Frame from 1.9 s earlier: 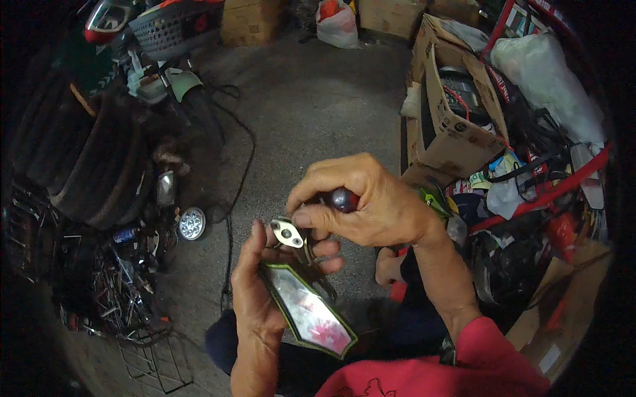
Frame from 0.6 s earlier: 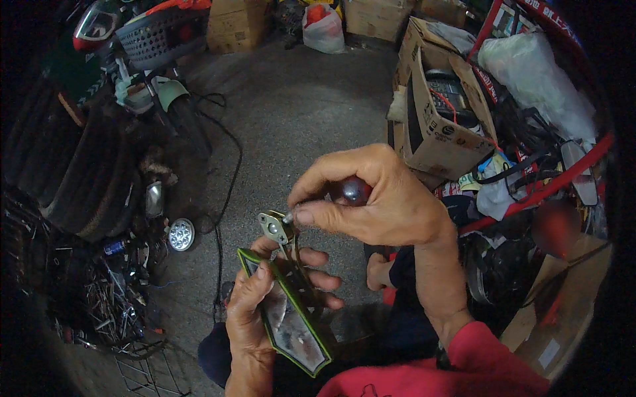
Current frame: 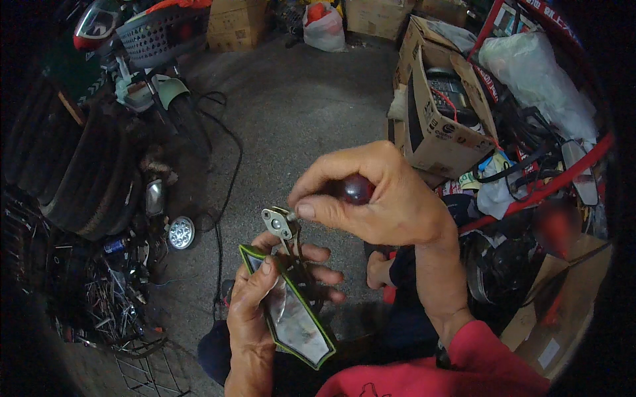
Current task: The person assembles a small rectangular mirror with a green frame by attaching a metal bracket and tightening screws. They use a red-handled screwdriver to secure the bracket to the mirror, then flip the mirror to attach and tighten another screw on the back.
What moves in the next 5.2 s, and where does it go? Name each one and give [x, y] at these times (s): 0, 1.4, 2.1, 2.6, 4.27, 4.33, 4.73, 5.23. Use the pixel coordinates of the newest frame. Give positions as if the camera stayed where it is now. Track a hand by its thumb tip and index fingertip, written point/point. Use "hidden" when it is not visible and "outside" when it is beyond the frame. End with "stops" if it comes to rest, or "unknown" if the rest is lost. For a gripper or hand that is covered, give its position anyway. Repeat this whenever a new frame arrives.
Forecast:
green-framed mirror with metal bracket: [288, 303] [285, 308] [234, 296] [271, 288] [339, 299] [338, 299] [335, 297] [320, 284]
red-handled screwdriver: [356, 190] [339, 198] [358, 235] [426, 229] hidden hidden hidden [335, 224]
left hand: [264, 258]/[284, 230] [216, 245]/[277, 227] [280, 234]/[304, 237] [244, 246]/[268, 228] [318, 286]/[358, 269] [315, 288]/[358, 272] [318, 291]/[345, 265] [306, 266]/[316, 257]
right hand: [306, 211]/[302, 203] [302, 223]/[299, 211] [271, 260]/[276, 243] [347, 208]/[348, 204] [305, 218]/[342, 216] [307, 219]/[343, 219] [298, 218]/[325, 219] [301, 242]/[306, 214]

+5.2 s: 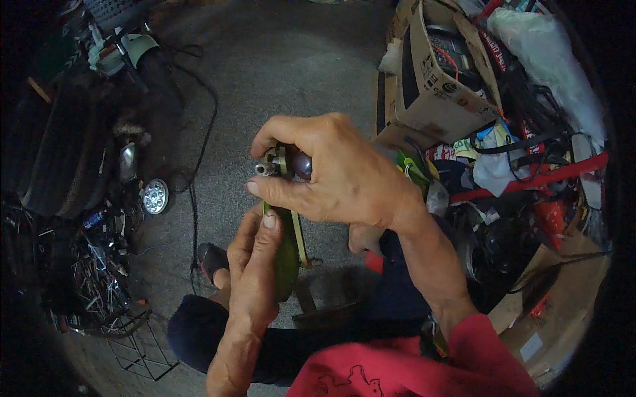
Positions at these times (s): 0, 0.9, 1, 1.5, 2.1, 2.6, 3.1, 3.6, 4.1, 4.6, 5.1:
green-framed mirror with metal bracket: [284, 238] [214, 204] [204, 200] [160, 209] [158, 153] [166, 180] [139, 203] [137, 181] [163, 165] [187, 148] [185, 123]
red-handled screwdriver: [302, 167] [299, 240] [290, 260] [323, 287] [340, 167] [318, 178] [300, 242] [284, 300] [293, 257] [300, 223] [305, 196]
left hand: [268, 216]/[283, 207] [168, 178]/[208, 147] [145, 187]/[192, 150] [106, 229]/[143, 191] [134, 199]/[144, 123] [166, 200]/[164, 147] [78, 237]/[133, 178] [174, 203]/[191, 162] [166, 187]/[173, 177] [181, 181]/[187, 168] [198, 174]/[208, 161]
right hand: [259, 187]/[268, 154] [204, 321]/[171, 297] [207, 336]/[178, 317] [246, 288]/[188, 286] [271, 92]/[237, 52] [252, 110]/[248, 116] [220, 220]/[246, 218] [211, 248]/[240, 275] [205, 235]/[214, 223] [216, 222]/[218, 207] [213, 202]/[231, 184]

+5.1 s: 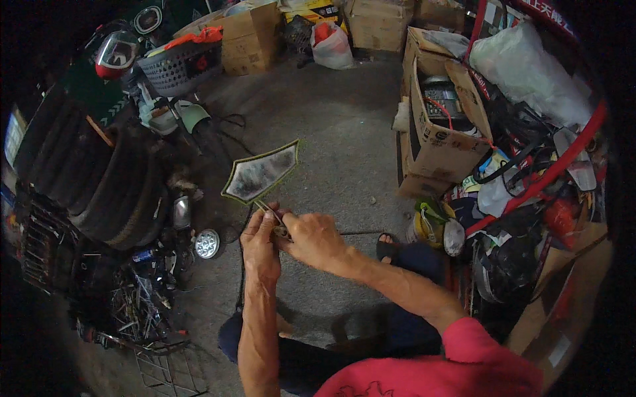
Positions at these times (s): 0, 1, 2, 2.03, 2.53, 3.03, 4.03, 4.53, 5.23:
green-framed mirror with metal bracket: [259, 176] [268, 175] [266, 179] [267, 179] [260, 186] [240, 182] [292, 185] [287, 191] [260, 189]
red-handled screwdriver: [346, 233] [345, 203] [372, 189] [373, 189] [367, 196] [352, 221] [352, 213] [346, 208] [317, 233]
left hand: [268, 213]/[275, 205] [269, 209]/[280, 206] [269, 212]/[283, 220] [268, 212]/[282, 220] [261, 217]/[276, 224] [244, 212]/[260, 218] [295, 221]/[304, 236] [280, 224]/[291, 239] [259, 219]/[273, 232]
right hand: [277, 234]/[291, 223] [313, 149]/[308, 157] [290, 186]/[306, 145] [290, 189]/[305, 146] [284, 204]/[300, 164] [306, 163]/[309, 159] [330, 144]/[333, 168] [324, 145]/[317, 151] [310, 168]/[300, 173]

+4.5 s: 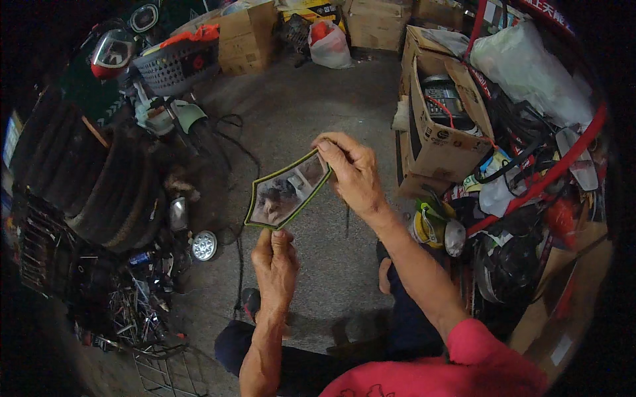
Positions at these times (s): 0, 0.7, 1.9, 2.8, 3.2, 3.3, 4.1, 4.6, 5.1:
green-framed mirror with metal bracket: [286, 193] [258, 191] [260, 184] [254, 185] [266, 175] [264, 173] [211, 188] [200, 207] [221, 209]
red-handled screwdriver: [348, 210] [318, 236] hidden [354, 235] hidden hidden hidden hidden [346, 272]
left hand: [279, 226]/[291, 242] [257, 221]/[271, 235] [257, 217]/[276, 227] [264, 215]/[271, 204] [261, 208]/[274, 205] [262, 202]/[279, 200] [239, 216]/[239, 200] [241, 222]/[228, 202] [261, 213]/[254, 198]
right hand: [325, 144]/[318, 150] [310, 168]/[299, 173] [288, 212]/[308, 154] [269, 220]/[289, 207] [274, 215]/[285, 191] [279, 209]/[290, 188] [285, 223]/[301, 222] [276, 231]/[283, 229] [277, 220]/[280, 224]

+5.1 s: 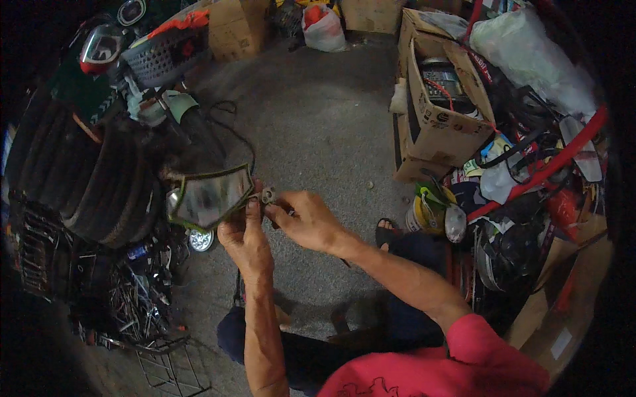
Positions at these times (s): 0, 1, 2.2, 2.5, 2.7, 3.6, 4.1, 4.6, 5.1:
green-framed mirror with metal bracket: [212, 199] [217, 224] [213, 222] [209, 225] [215, 229] [211, 232] [216, 229] [189, 241] [191, 242]
red-handled screwdriver: [344, 261] hidden [340, 168] [328, 172] [324, 172] [333, 175] [330, 168] [299, 180] [302, 196]
left hand: [253, 203]/[246, 187] [253, 204]/[247, 191] [244, 206]/[238, 198] [245, 206]/[229, 199] [250, 203]/[230, 193] [248, 205]/[236, 196] [247, 206]/[225, 195] [214, 216]/[211, 205] [219, 217]/[210, 208]
right hand: [270, 209]/[273, 213] [271, 213]/[269, 207] [463, 89]/[398, 109] [443, 90]/[376, 113] [436, 91]/[367, 120] [454, 93]/[391, 121] [392, 93]/[362, 106] [315, 182]/[319, 169] [315, 196]/[327, 185]

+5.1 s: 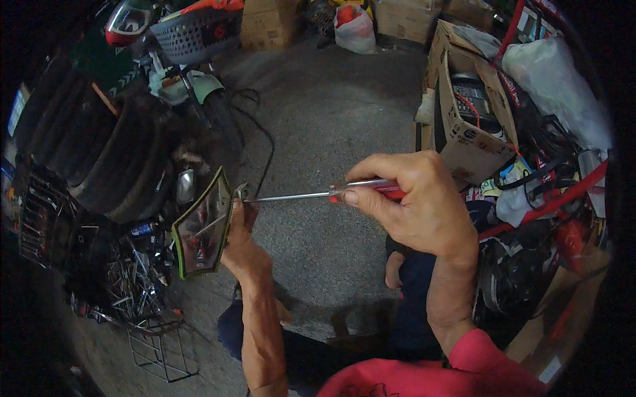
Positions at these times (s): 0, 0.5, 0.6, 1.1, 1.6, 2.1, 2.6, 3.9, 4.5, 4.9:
green-framed mirror with metal bracket: [203, 227] [191, 221] [193, 223] [198, 221] [197, 221] [204, 220] [201, 218] [214, 218] [207, 218] [205, 221]
red-handled screwdriver: [334, 194] [397, 157] [379, 165] [351, 184] [353, 184] [346, 191] [342, 189] [355, 184] [348, 195] [350, 194]
left hand: [235, 204]/[227, 194] [230, 200]/[225, 192] [233, 201]/[229, 190] [240, 199]/[240, 190] [240, 200]/[239, 190] [243, 200]/[238, 193] [239, 202]/[237, 193] [252, 195]/[244, 183] [246, 195]/[243, 184] [245, 198]/[242, 186]
right hand: [348, 195]/[359, 186] [412, 165]/[416, 154] [402, 168]/[406, 156] [370, 188]/[380, 167] [377, 187]/[381, 169] [375, 207]/[366, 185] [363, 208]/[366, 192] [381, 201]/[379, 182] [372, 216]/[377, 190] [366, 213]/[386, 198]

